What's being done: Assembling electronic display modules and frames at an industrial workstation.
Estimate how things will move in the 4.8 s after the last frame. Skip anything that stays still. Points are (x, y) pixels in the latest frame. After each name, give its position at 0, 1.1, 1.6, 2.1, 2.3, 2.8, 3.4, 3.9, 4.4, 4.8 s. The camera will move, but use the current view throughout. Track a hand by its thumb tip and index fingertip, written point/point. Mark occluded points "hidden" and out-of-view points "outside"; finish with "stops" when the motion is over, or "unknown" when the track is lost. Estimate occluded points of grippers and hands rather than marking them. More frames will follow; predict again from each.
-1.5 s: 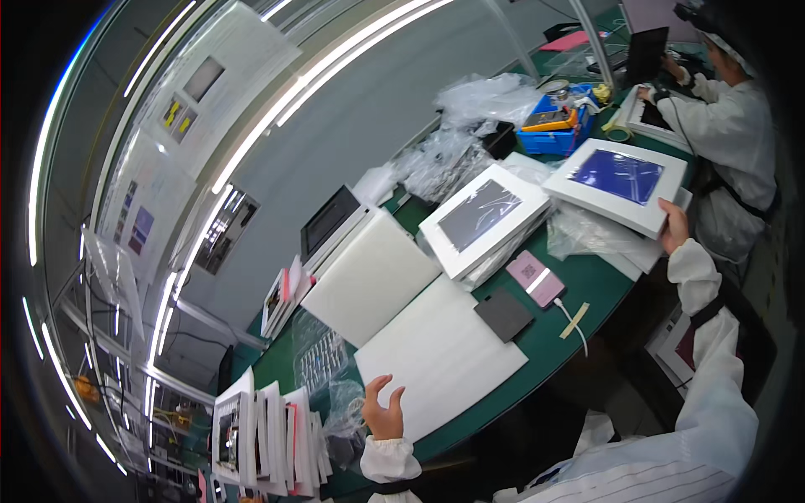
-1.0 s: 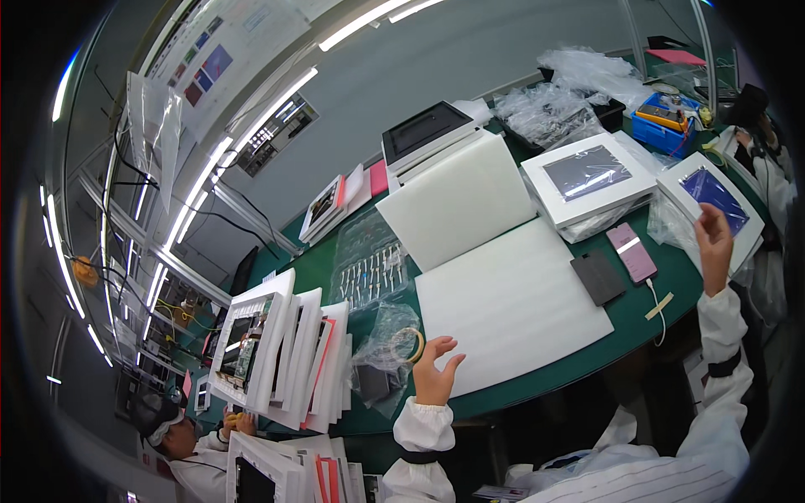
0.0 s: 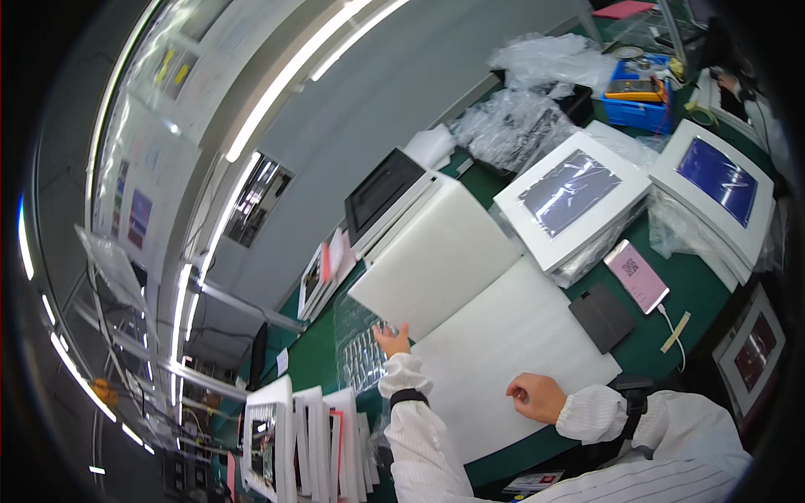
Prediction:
white foam sheet: (436, 260) (371, 347) (362, 346) (354, 369) (352, 376) (363, 373) stops
white display frame with grey screen and black back: (384, 192) (384, 192) (384, 192) (384, 192) (384, 192) (384, 192) (377, 191) (388, 188) (377, 181) (385, 282)
left hand: (405, 324)/(373, 325) (363, 410)/(362, 409) (374, 411)/(367, 415) (373, 426)/(369, 431) (379, 422)/(372, 428) (364, 277)/(347, 273) (341, 240)/(338, 261) (351, 231)/(358, 237) (332, 230)/(346, 230) (309, 374)/(320, 365)
right hand: (519, 395)/(514, 391) (676, 400)/(676, 392) (696, 450)/(699, 449) (615, 424)/(616, 411) (522, 383)/(525, 376) (516, 378)/(520, 377) (512, 391)/(518, 389) (515, 387)/(520, 385) (510, 386)/(513, 381) (502, 372)/(500, 365)

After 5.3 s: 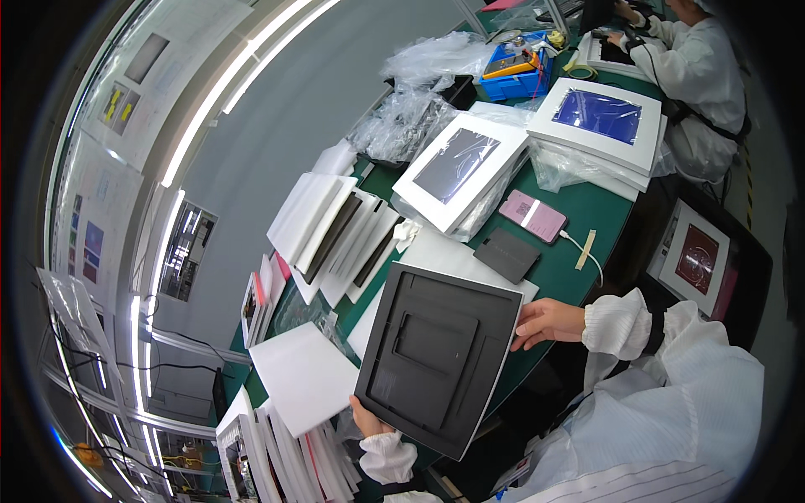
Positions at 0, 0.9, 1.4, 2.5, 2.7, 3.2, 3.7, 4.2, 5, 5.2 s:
white display frame with grey screen and black back: (436, 356) (463, 353) (464, 355) (464, 355) (464, 355) (464, 355) (462, 352) (440, 350) (322, 337) (325, 343)
small black cover plate: (507, 255) (502, 252) (417, 333) (445, 343) (438, 342) (432, 347) (432, 347) (432, 347) hidden hidden
left hand: (347, 396)/(363, 386) (366, 376)/(372, 375) (417, 338)/(411, 328) (449, 350)/(427, 337) (450, 352)/(428, 338) (456, 368)/(426, 352) (493, 414)/(488, 397) (428, 410)/(420, 396) (320, 428)/(317, 418) (319, 431)/(319, 421)
right hand: (519, 330)/(507, 329) (503, 265)/(507, 224) (440, 350)/(426, 299) (461, 334)/(440, 314) (461, 334)/(442, 316) (464, 327)/(446, 306) (508, 311)/(508, 288) (482, 278)/(485, 298) (492, 335)/(484, 300) (489, 338)/(481, 301)

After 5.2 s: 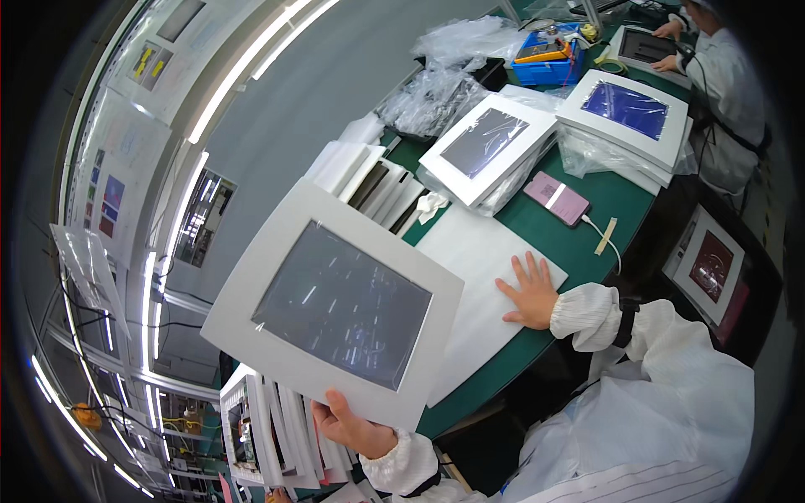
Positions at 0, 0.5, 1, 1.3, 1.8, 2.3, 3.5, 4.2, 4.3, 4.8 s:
white display frame with grey screen and black back: (341, 306) (373, 297) (463, 312) (468, 314) (470, 315) (470, 317) (471, 311) (467, 305) (463, 303) (458, 298)
left hand: (328, 392)/(327, 383) (375, 380)/(367, 368) (519, 351)/(505, 344) (523, 343)/(515, 339) (524, 370)/(522, 358) (456, 397)/(429, 390) (474, 403)/(430, 388) (468, 395)/(428, 385) (464, 392)/(428, 383) (463, 381)/(432, 377)
right hand: (504, 317)/(499, 279) (486, 297)/(474, 287) (503, 245)/(490, 238) (498, 244)/(491, 241) (536, 258)/(525, 250) (552, 273)/(541, 263) (556, 314)/(542, 266) (556, 304)/(544, 263) (557, 298)/(544, 261) (562, 280)/(548, 255)

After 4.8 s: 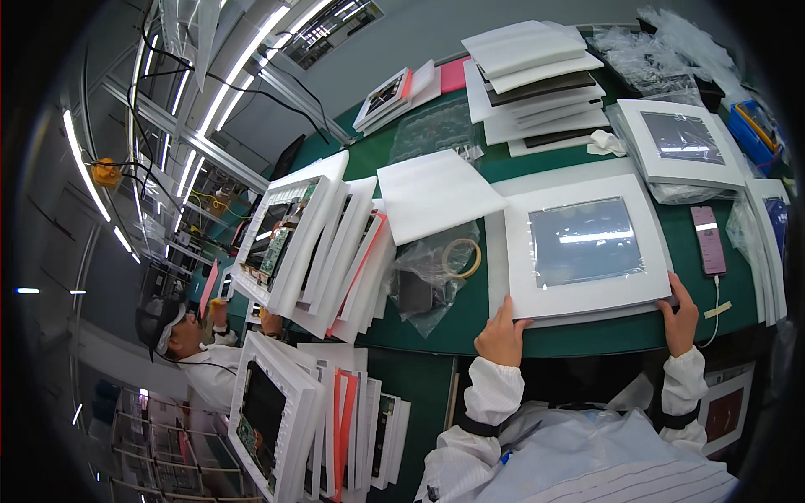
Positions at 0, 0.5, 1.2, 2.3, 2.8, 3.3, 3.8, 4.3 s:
clear plastic bag: (428, 280) (428, 280) (428, 280) (428, 273) (427, 270) (441, 313) (559, 324) (519, 287)
stack of black cover plates: (416, 293) (416, 293) (416, 293) (417, 288) (415, 284) (443, 319) (534, 332) (521, 303)
left hand: (530, 319)/(508, 294) (523, 319)/(503, 297) (516, 321)/(503, 303) (438, 295)/(414, 281) (429, 292)/(397, 276) (419, 344)/(434, 305) (523, 332)/(527, 315) (507, 292)/(499, 276)
right hand: (664, 305)/(671, 274) (656, 304)/(667, 277) (654, 305)/(668, 278) (665, 303)/(677, 276) (666, 302)/(677, 278) (649, 314)/(652, 298) (602, 316)/(602, 310) (584, 314)/(567, 305)

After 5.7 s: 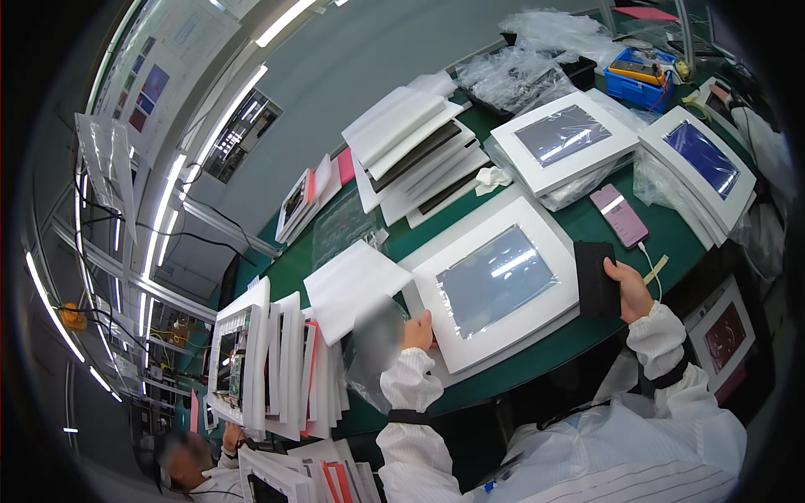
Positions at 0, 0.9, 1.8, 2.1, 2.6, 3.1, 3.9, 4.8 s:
white display frame with grey screen and black back: (496, 280) (492, 270) (417, 252) (407, 255) (403, 251) (386, 252) (489, 277) (356, 325)
stack of black cover plates: (596, 279) (603, 274) (572, 269) (561, 267) stops
left hand: (426, 311)/(430, 324) (418, 299)/(424, 297) (331, 325)/(347, 311) (325, 328)/(342, 311) (326, 335)/(345, 313) (365, 356)/(335, 349) (493, 373)/(490, 361) (320, 379)/(335, 361)
right hand: (608, 255)/(591, 260) (608, 248)/(592, 251) (505, 256)/(507, 243) (526, 244)/(530, 232) (548, 249)/(552, 233) (547, 191)/(527, 199) (543, 243)/(531, 213) (464, 286)/(471, 260)

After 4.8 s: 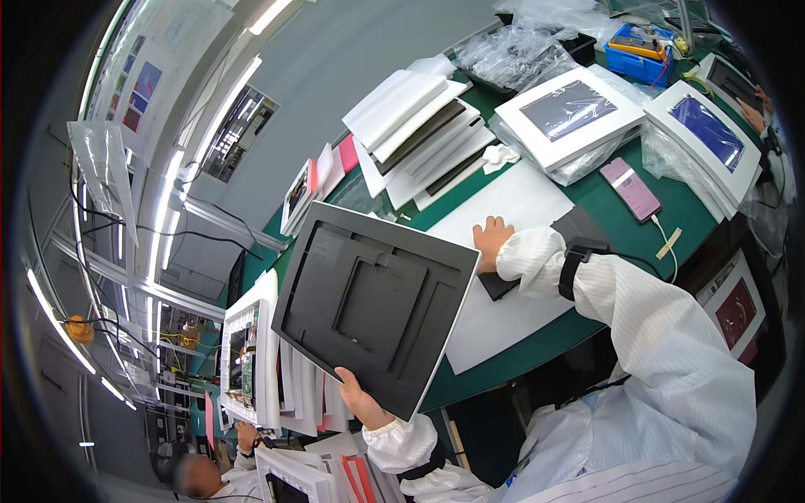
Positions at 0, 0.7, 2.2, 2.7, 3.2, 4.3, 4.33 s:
white display frame with grey screen and black back: (375, 306) (440, 296) (481, 283) (485, 273) (439, 273) (458, 241) (448, 246)
small black cover plate: (498, 282) (533, 183) (485, 270) (485, 257) hidden hidden hidden
left hand: (338, 364)/(353, 346) (393, 356)/(398, 341) (451, 344)/(431, 326) (474, 327)/(444, 315) (460, 327)/(484, 308) (419, 347)/(414, 320) (418, 347)/(415, 319)
right hand: (480, 263)/(486, 237) (543, 169)/(539, 153) (519, 268)/(535, 219) (533, 272)/(544, 212) (491, 220)/(487, 202) (586, 139)/(582, 144) (594, 137)/(592, 143)

